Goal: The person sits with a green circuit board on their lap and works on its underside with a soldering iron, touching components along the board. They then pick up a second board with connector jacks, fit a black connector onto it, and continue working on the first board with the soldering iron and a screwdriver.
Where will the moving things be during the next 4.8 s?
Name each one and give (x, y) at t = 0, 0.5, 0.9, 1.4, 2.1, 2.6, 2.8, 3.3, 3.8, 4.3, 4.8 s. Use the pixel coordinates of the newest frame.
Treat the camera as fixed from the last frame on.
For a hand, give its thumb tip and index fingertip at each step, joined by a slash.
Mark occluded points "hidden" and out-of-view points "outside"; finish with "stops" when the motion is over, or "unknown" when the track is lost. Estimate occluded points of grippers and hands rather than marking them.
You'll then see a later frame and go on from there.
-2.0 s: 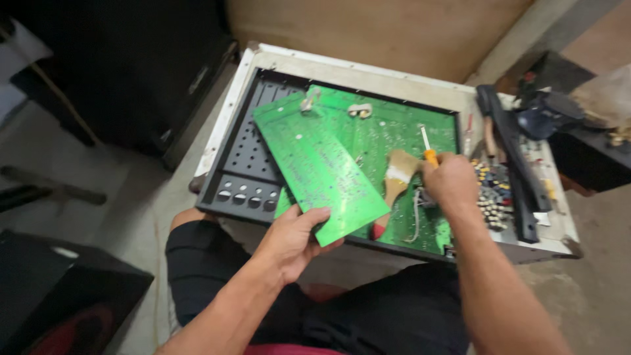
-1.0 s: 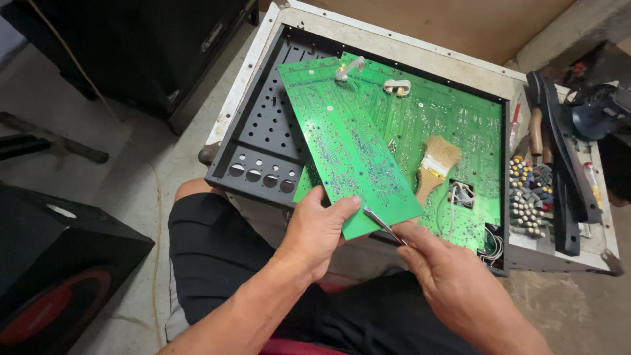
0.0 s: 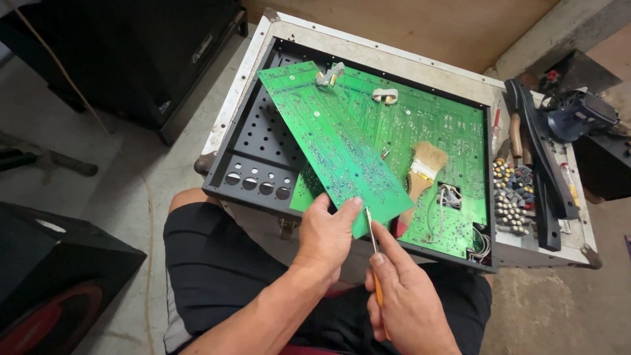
orange-handled screwdriver: (376, 256) (377, 254) (376, 255) (375, 246) (383, 250) (404, 232) (399, 220) (395, 215) (392, 217) stops
right hand: (372, 257)/(369, 226) (368, 256)/(368, 224) (365, 257)/(367, 223) (369, 257)/(372, 224) (376, 258)/(376, 221) (398, 230)/(416, 243) (392, 218)/(408, 232) (387, 216)/(405, 226) (384, 217)/(404, 231) (379, 215)/(401, 231) (380, 215)/(397, 230)

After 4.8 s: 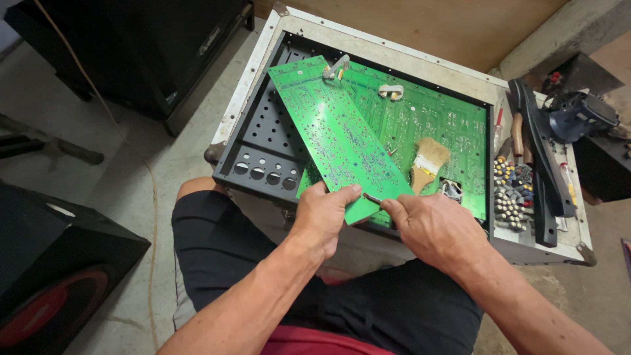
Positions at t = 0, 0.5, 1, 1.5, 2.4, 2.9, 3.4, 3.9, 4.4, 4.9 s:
orange-handled screwdriver: (394, 209) (400, 210) (397, 217) (393, 217) (393, 220) (429, 231) (427, 219) (425, 220) (425, 215) (415, 220)
left hand: (357, 185)/(361, 180) (358, 185)/(360, 178) (357, 185)/(361, 182) (359, 187)/(360, 182) (358, 185)/(361, 182) (358, 186)/(361, 185) (355, 181)/(362, 186) (343, 182)/(357, 187) (342, 184)/(350, 193) (339, 178)/(354, 180)
right hand: (385, 204)/(401, 219) (392, 203)/(398, 218) (389, 217)/(397, 228) (384, 224)/(404, 228) (386, 225)/(405, 228) (416, 201)/(407, 216) (412, 196)/(407, 199) (411, 197)/(408, 199) (410, 195)/(407, 196) (404, 195)/(404, 200)

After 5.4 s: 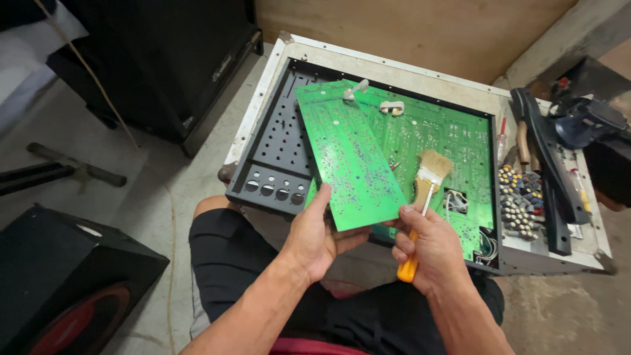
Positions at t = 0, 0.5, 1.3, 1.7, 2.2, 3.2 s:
orange-handled screwdriver: (416, 229) (418, 228) (383, 250) (373, 246) (373, 244) (370, 238)
left hand: (326, 186)/(354, 193) (328, 191)/(352, 210) (337, 200)/(353, 224) (336, 199)/(353, 221) (337, 199)/(352, 221) (338, 199)/(353, 216)
right hand: (406, 209)/(405, 212) (409, 206)/(404, 211) (375, 245)/(385, 259) (356, 245)/(366, 261) (359, 235)/(368, 255) (365, 244)/(381, 247)

